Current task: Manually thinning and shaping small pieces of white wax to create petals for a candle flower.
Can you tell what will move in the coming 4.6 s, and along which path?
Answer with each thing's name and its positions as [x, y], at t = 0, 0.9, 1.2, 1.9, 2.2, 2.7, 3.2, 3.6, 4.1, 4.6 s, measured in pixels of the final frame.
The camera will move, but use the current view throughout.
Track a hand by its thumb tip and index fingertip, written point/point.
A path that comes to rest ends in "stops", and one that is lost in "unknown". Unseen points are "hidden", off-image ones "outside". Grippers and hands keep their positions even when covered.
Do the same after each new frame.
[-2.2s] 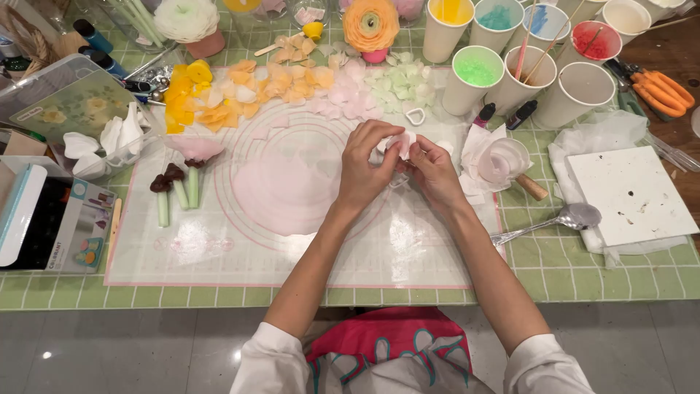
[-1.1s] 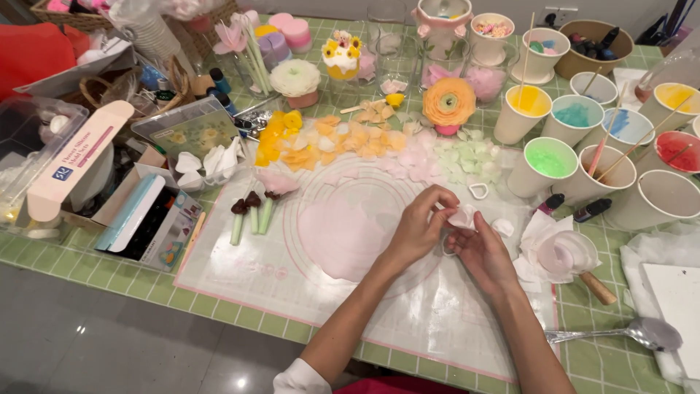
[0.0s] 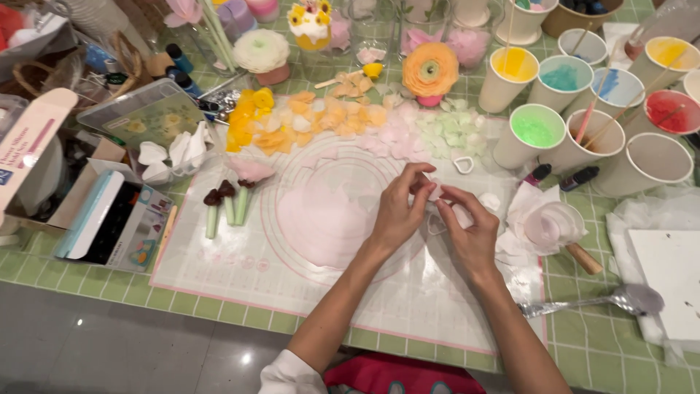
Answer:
white petal mold half: hidden hidden hidden hidden hidden hidden hidden hidden [457, 221] [472, 214]
thin pale pink wax petal: [434, 192] [431, 196] [432, 195] [435, 194] [435, 192] [439, 192] [437, 196] [435, 193] [312, 140] hidden
left hand: [432, 184]/[431, 168] [431, 188]/[429, 169] [432, 190]/[429, 172] [435, 189]/[433, 171] [435, 189]/[433, 173] [436, 185]/[433, 189] [439, 189]/[432, 191] [435, 187]/[431, 186] [308, 137]/[307, 136] [340, 155]/[333, 144]
right hand: [439, 204]/[444, 188] [439, 209]/[441, 198] [439, 209]/[441, 200] [442, 202]/[445, 194] [442, 202]/[445, 197] [443, 202]/[446, 187] [442, 201]/[444, 193] [437, 204]/[444, 191] [459, 194]/[445, 195] [483, 186]/[466, 190]

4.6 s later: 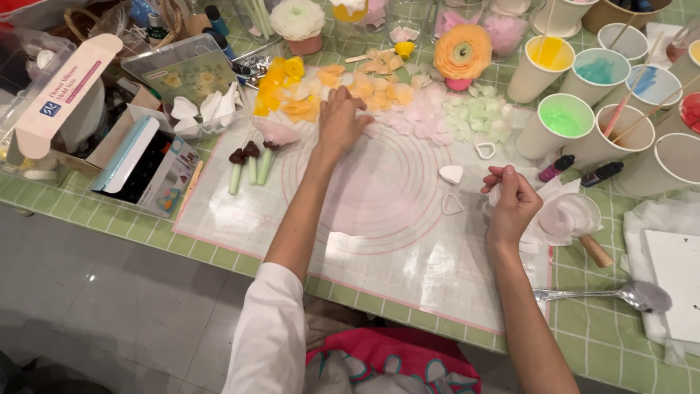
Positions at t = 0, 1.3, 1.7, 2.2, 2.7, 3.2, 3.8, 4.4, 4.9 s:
white petal-shaped outline cutter: [452, 204] [448, 176] [440, 189] [351, 157] [334, 154] [334, 157] [336, 158] stops
white petal mold half: [494, 195] [459, 208] [460, 210] [452, 209] [434, 203] hidden hidden hidden hidden
left hand: [370, 127]/[364, 115] [442, 193]/[443, 160] [441, 195]/[442, 159] [356, 169]/[345, 148] [339, 164]/[326, 148] [342, 168]/[327, 151] [339, 166]/[331, 150] [333, 163]/[332, 156] [337, 162]/[332, 158]
right hand: [509, 168]/[491, 171] [462, 184]/[447, 184] [453, 186]/[445, 184] [445, 185]/[437, 182] [416, 199]/[408, 193] [360, 176]/[359, 163] [344, 170]/[348, 154] [341, 172]/[350, 163] [340, 171]/[350, 167]

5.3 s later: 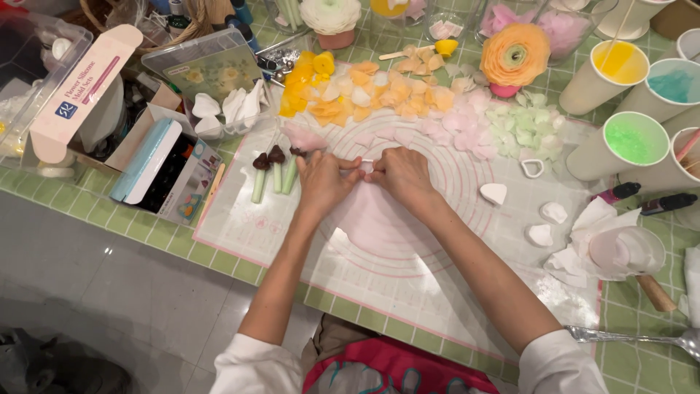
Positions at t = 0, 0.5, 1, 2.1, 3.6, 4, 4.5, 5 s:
white petal-shaped outline cutter: [366, 166] [366, 168] [365, 171] [370, 181] [351, 171] [351, 172] [352, 175] [353, 167]
left hand: [361, 175]/[358, 164] [361, 176]/[352, 164] [359, 180]/[353, 168] [362, 191]/[356, 176] [346, 177]/[350, 164] [348, 186]/[352, 164] [345, 189]/[352, 173] [349, 179]/[353, 169]
right hand: [367, 180]/[377, 176] [366, 182]/[375, 176] [364, 186]/[375, 181] [396, 180]/[403, 164] [479, 191]/[461, 191] [479, 192]/[461, 193] [477, 196]/[461, 197] [476, 198]/[460, 198]

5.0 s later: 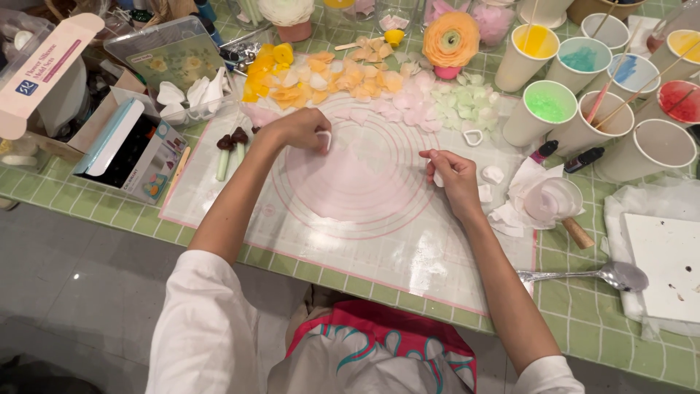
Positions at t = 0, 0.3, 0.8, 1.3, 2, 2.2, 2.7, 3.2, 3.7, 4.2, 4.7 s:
white petal-shaped outline cutter: [324, 139] [357, 118] [443, 144] [432, 151] [429, 151] [426, 154] [428, 155] [431, 138] [461, 221] stops
white petal mold half: [439, 178] [436, 182] hidden hidden [448, 182] [445, 184] [446, 186] [465, 179] [468, 181] [454, 176] [441, 164]
thin pale pink wax petal: hidden [356, 120] [439, 148] [428, 156] [427, 157] [424, 160] [426, 160] [431, 161] [436, 161] [433, 143] [441, 161]
left hand: [321, 151]/[325, 143] [360, 127]/[367, 123] [442, 150]/[444, 144] [434, 156]/[437, 152] [430, 157]/[430, 150] [428, 160]/[428, 152] [428, 156]/[435, 149] [419, 141]/[432, 132] [435, 163]/[439, 163] [426, 140]/[428, 141] [439, 160]/[434, 161]
right hand: [433, 153]/[420, 156] [422, 163]/[415, 151] [443, 156]/[447, 138] [437, 163]/[440, 146] [439, 160]/[436, 150] [435, 165]/[432, 157] [440, 164]/[432, 159] [471, 154]/[463, 150] [476, 155]/[468, 151] [465, 162]/[452, 145] [456, 160]/[442, 153]

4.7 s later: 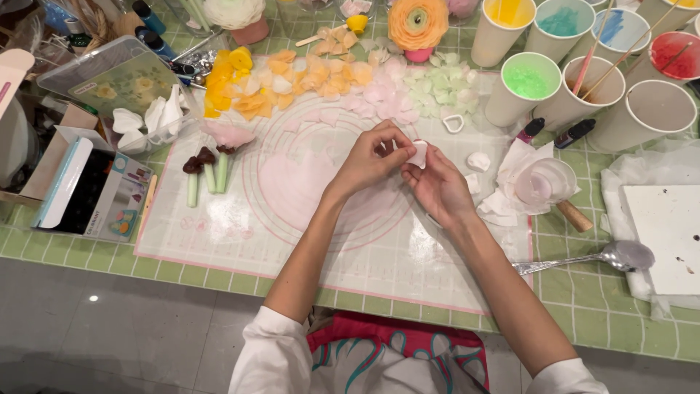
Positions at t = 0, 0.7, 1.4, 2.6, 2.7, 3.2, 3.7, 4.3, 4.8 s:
white petal mold half: [417, 154] [413, 155] [433, 141] hidden hidden hidden [432, 146] [421, 150] [426, 158]
white petal mold half: [418, 155] [418, 155] [418, 155] [426, 150] [427, 150] [432, 148] [434, 138] [423, 142] [427, 151]
thin pale pink wax petal: [416, 152] [413, 153] [432, 139] hidden hidden hidden hidden hidden hidden
left hand: [412, 152]/[407, 154] [409, 155]/[404, 146] [401, 138]/[398, 123] [417, 161]/[436, 122] [416, 161]/[436, 124] [422, 144]/[421, 116] [424, 154]/[427, 133] [419, 153]/[418, 140] [424, 160]/[425, 151]
right hand: [431, 148]/[416, 142] [420, 155]/[410, 139] [446, 142]/[439, 123] [454, 140]/[428, 143] [451, 140]/[429, 144] [437, 150]/[428, 133] [436, 150]/[437, 132] [430, 158]/[429, 139] [432, 159]/[433, 152]

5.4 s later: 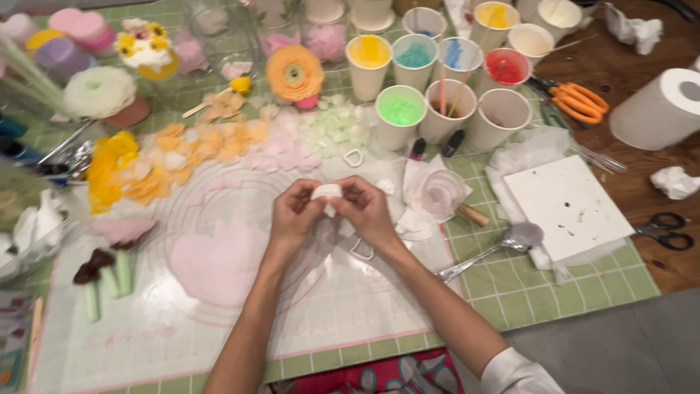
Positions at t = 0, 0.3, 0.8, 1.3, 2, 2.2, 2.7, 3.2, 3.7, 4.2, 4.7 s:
white petal mold half: [327, 197] hidden hidden hidden hidden hidden hidden [327, 199] [335, 187] [357, 175] [343, 191]
thin pale pink wax petal: hidden hidden hidden hidden hidden hidden hidden hidden hidden [356, 173] [338, 191]
left hand: [322, 199]/[322, 189] [310, 192]/[310, 182] [319, 201]/[320, 182] [316, 203]/[317, 189] [323, 209]/[322, 193] [322, 207]/[323, 194] [324, 207]/[326, 188] [317, 200]/[309, 178] [330, 202]/[323, 179] [332, 210]/[329, 194] [324, 199]/[326, 187]
right hand: [333, 200]/[332, 189] [322, 207]/[321, 191] [326, 207]/[325, 194] [327, 214]/[327, 203] [327, 215]/[328, 209] [328, 214]/[327, 208] [332, 206]/[328, 201] [340, 194]/[325, 174] [338, 198]/[331, 172] [373, 174]/[352, 160] [353, 190]/[342, 177]

